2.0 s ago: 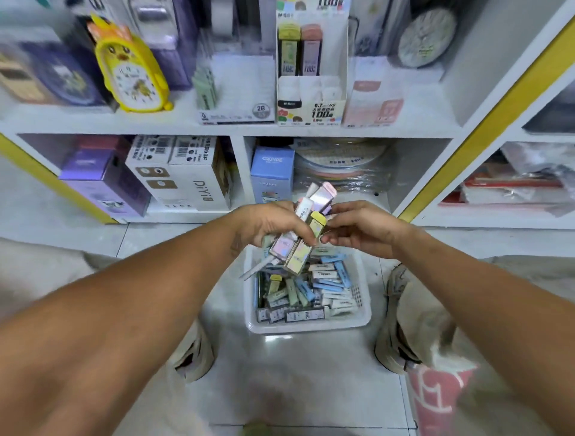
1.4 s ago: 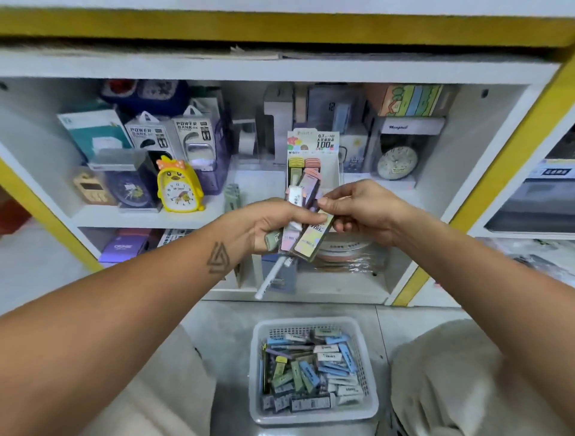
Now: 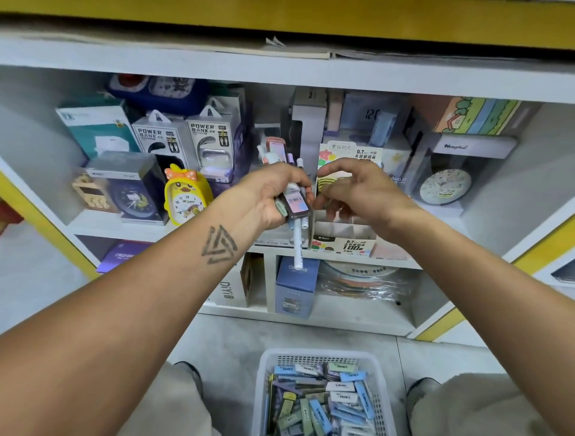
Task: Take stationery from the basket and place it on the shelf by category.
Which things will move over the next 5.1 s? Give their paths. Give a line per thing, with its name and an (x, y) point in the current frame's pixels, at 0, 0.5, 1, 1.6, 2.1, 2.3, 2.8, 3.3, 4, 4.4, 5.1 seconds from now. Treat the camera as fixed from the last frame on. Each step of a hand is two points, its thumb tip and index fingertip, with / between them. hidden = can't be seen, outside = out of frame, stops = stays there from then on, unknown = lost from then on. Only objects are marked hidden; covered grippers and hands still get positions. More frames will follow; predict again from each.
bunch of pens, lead cases and erasers: (287, 184) (268, 176) (307, 186) (336, 192) (334, 191) (333, 191) (340, 203) (358, 211) (349, 205) (349, 205) (357, 208)
white mechanical pencil: (297, 238) (322, 256) (408, 188) (407, 183) (389, 174) (387, 179) (394, 193) stops
gray mechanical pencil with white cap: hidden hidden hidden hidden hidden hidden hidden (387, 192) (412, 187) (401, 191) (399, 191)
purple mechanical pencil: hidden hidden hidden hidden hidden hidden hidden hidden hidden (376, 192) (384, 201)
green eraser: hidden hidden hidden hidden hidden hidden (323, 231) (332, 240) (328, 233) (327, 233) (332, 237)
clear pink pen display box: (401, 236) (401, 236) (401, 236) (401, 236) (401, 236) (401, 236) (400, 248) (416, 245) stops
left hand: (308, 188)/(304, 180) (286, 173)/(282, 168) (331, 188)/(327, 181) (359, 201)/(357, 194) (357, 201)/(355, 194) (356, 201)/(354, 194) (363, 214)/(361, 207) (380, 225)/(382, 220) (369, 214)/(370, 207) (368, 215)/(369, 210) (380, 213)/(384, 214)
right hand: (325, 195)/(317, 181) (314, 254)/(303, 218) (409, 168)/(413, 144) (408, 168)/(414, 170) (406, 173)/(391, 162) (409, 188)/(391, 156) (399, 243)/(385, 243) (389, 182)/(388, 190) (424, 165)/(427, 159) (413, 175)/(414, 170) (380, 186)/(382, 179)

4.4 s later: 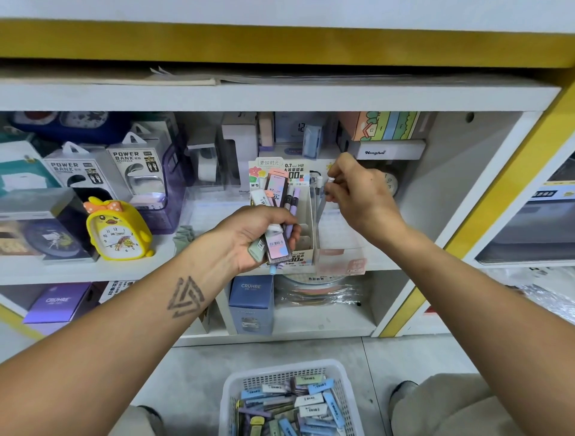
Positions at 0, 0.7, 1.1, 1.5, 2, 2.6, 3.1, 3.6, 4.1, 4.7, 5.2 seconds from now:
bunch of pens, lead cases and erasers: (277, 219) (283, 221) stops
purple mechanical pencil: (295, 205) (304, 212) (346, 188) (331, 194) (323, 196) stops
purple mechanical pencil: hidden hidden hidden (295, 220) (298, 217) (310, 216) (334, 180) (333, 199) (331, 199) stops
gray mechanical pencil: hidden hidden hidden hidden hidden hidden hidden (301, 210) (307, 200) (347, 188) (338, 197)
left hand: (296, 226)/(296, 221) (305, 223)/(308, 224) (300, 228)/(302, 225) (301, 227)/(302, 221) (302, 227)/(304, 222) (306, 225)/(311, 225) (303, 225)/(304, 226) (306, 227)/(306, 225) (311, 227)/(311, 223) (304, 226)/(307, 225) (305, 227)/(307, 225)
right hand: (335, 183)/(334, 179) (304, 197)/(307, 190) (355, 162)/(358, 155) (345, 177)/(345, 175) (344, 191)/(329, 176) (322, 191)/(322, 187) (354, 158)/(361, 149) (343, 181)/(344, 178) (317, 177)/(319, 175) (368, 160)/(366, 149) (351, 178)/(351, 176)

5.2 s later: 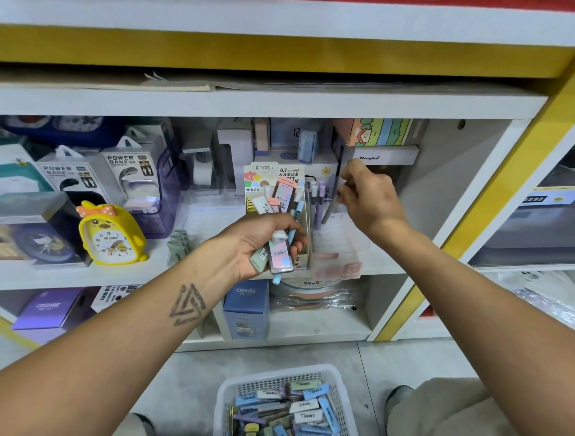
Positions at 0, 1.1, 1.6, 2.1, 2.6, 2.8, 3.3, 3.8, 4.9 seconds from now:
bunch of pens, lead cases and erasers: (279, 228) (281, 230) (285, 230) (286, 231) (281, 231) (281, 229) (278, 229) (281, 230) (225, 220)
blue mechanical pencil: (293, 230) (348, 192) (339, 202) (331, 203) stops
pale lilac mechanical pencil: hidden hidden hidden (306, 210) (333, 198) (339, 193) (328, 206) hidden hidden
pink pencil lead case: hidden hidden hidden hidden hidden hidden (284, 197) (292, 198) (299, 188)
green eraser: (260, 259) (262, 261) (265, 261) (265, 262) (262, 262) (261, 261) (258, 259) (261, 262) (215, 249)
white eraser: hidden hidden hidden hidden hidden hidden hidden (269, 207) (201, 194)
left hand: (299, 232)/(302, 229) (303, 234)/(306, 231) (306, 233)/(308, 232) (309, 234)/(311, 235) (304, 235)/(309, 234) (303, 234)/(306, 232) (301, 233)/(303, 231) (307, 234)/(310, 233) (244, 203)/(255, 206)
right hand: (346, 183)/(346, 180) (367, 162)/(368, 155) (352, 183)/(354, 181) (333, 188)/(328, 176) (355, 168)/(353, 163) (346, 171)/(342, 166) (331, 184)/(328, 186) (324, 188)/(318, 186) (313, 166)/(312, 162)

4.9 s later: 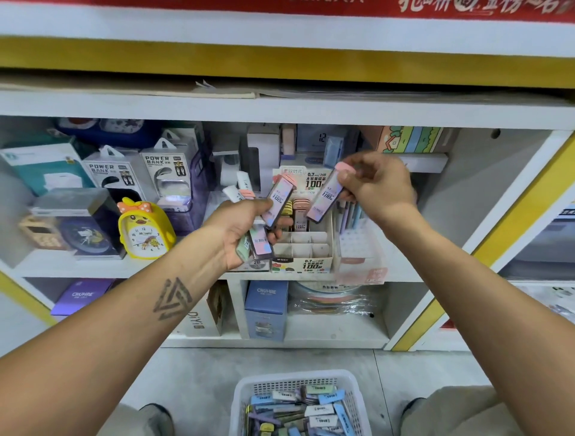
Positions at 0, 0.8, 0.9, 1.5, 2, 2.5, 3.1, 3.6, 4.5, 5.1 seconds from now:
bunch of pens, lead cases and erasers: (254, 221) (255, 229) (257, 230) (251, 229) (263, 241) (248, 230) (224, 217) (174, 221) (152, 227) (187, 207)
pink pencil lead case: (330, 192) hidden hidden hidden (299, 214) hidden hidden hidden hidden hidden
pink pencil lead case: (278, 200) (288, 205) (293, 205) (303, 213) (301, 218) stops
white eraser: hidden (255, 184) (259, 186) (251, 188) (277, 196) (296, 203) (282, 221) (241, 230) (222, 252) (217, 255)
green eraser: (244, 248) (239, 254) (241, 255) (236, 255) (240, 264) (237, 252) (212, 242) (163, 241) (141, 250) (193, 245)
white eraser: (234, 195) (239, 196) (242, 198) (236, 197) (256, 206) (237, 195) (212, 180) (154, 184) (128, 190) (149, 190)
pink pencil lead case: (258, 234) (260, 240) (262, 241) (254, 239) (264, 253) (254, 236) (230, 228) (182, 230) (161, 236) (203, 217)
left hand: (273, 206)/(283, 208) (280, 210)/(292, 216) (282, 211)/(293, 219) (274, 214)/(281, 226) (293, 229)/(299, 242) (277, 213)/(287, 218) (249, 198)/(252, 200) (198, 203)/(202, 206) (175, 207)/(180, 209) (183, 176)/(193, 188)
right hand: (342, 172)/(342, 168) (308, 182)/(303, 182) (306, 183)/(305, 182) (308, 200)/(306, 191) (303, 192)/(297, 183) (311, 199)/(313, 195) (271, 225)/(267, 202) (241, 217)/(241, 215) (228, 241)/(220, 243) (188, 241)/(195, 230)

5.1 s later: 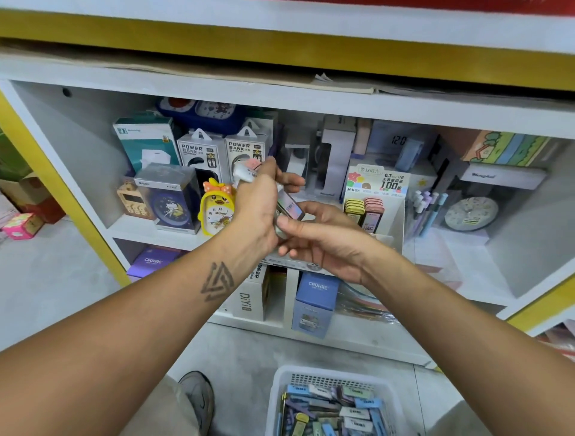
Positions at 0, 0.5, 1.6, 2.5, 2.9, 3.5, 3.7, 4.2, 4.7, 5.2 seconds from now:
bunch of pens, lead cases and erasers: (274, 193) (245, 197) (260, 232) (261, 229) hidden hidden hidden hidden hidden hidden
green eraser: (280, 230) (310, 224) (278, 218) hidden hidden (268, 233) (268, 233) (268, 233) hidden hidden
white eraser: (244, 173) (230, 163) (261, 234) (274, 210) (319, 211) (311, 219) (307, 218) (300, 228) (291, 235) (285, 239)
pink pencil lead case: (287, 205) (251, 215) (262, 227) (243, 254) (277, 222) (260, 196) (262, 199) (264, 215) (266, 236) (276, 224)
left hand: (274, 164)/(283, 176) (262, 179)/(269, 181) (245, 239)/(265, 229) (289, 234)/(283, 236) (306, 216)/(310, 222) (277, 202)/(279, 214) (260, 215)/(264, 223) (247, 227)/(263, 225) (241, 240)/(275, 230) (256, 230)/(274, 227)
right hand: (278, 226)/(279, 216) (305, 229)/(306, 210) (288, 211)/(286, 205) (280, 206)/(276, 199) (331, 201)/(331, 197) (310, 212)/(310, 202) (314, 207)/(313, 199) (307, 217)/(301, 212) (296, 228)/(287, 220) (302, 228)/(285, 221)

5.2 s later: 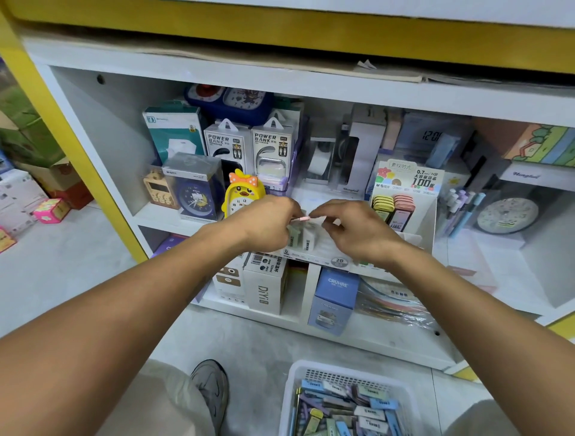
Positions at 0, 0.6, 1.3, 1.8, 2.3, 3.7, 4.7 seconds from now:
pink pencil lead case: (302, 218) (400, 215) (424, 217) (407, 227) (401, 228) hidden hidden
handful of erasers and lead cases: hidden hidden hidden hidden hidden (333, 434) (354, 422)
left hand: (282, 224)/(300, 221) (381, 233)/(385, 234) (374, 224)/(390, 206) (367, 227)/(394, 195) (365, 229)/(393, 193) outside/(330, 420) (329, 433)/(335, 418)
right hand: (329, 223)/(311, 215) (425, 197)/(425, 192) (435, 199)/(437, 193) (416, 210)/(415, 209) (418, 214)/(401, 208) outside outside

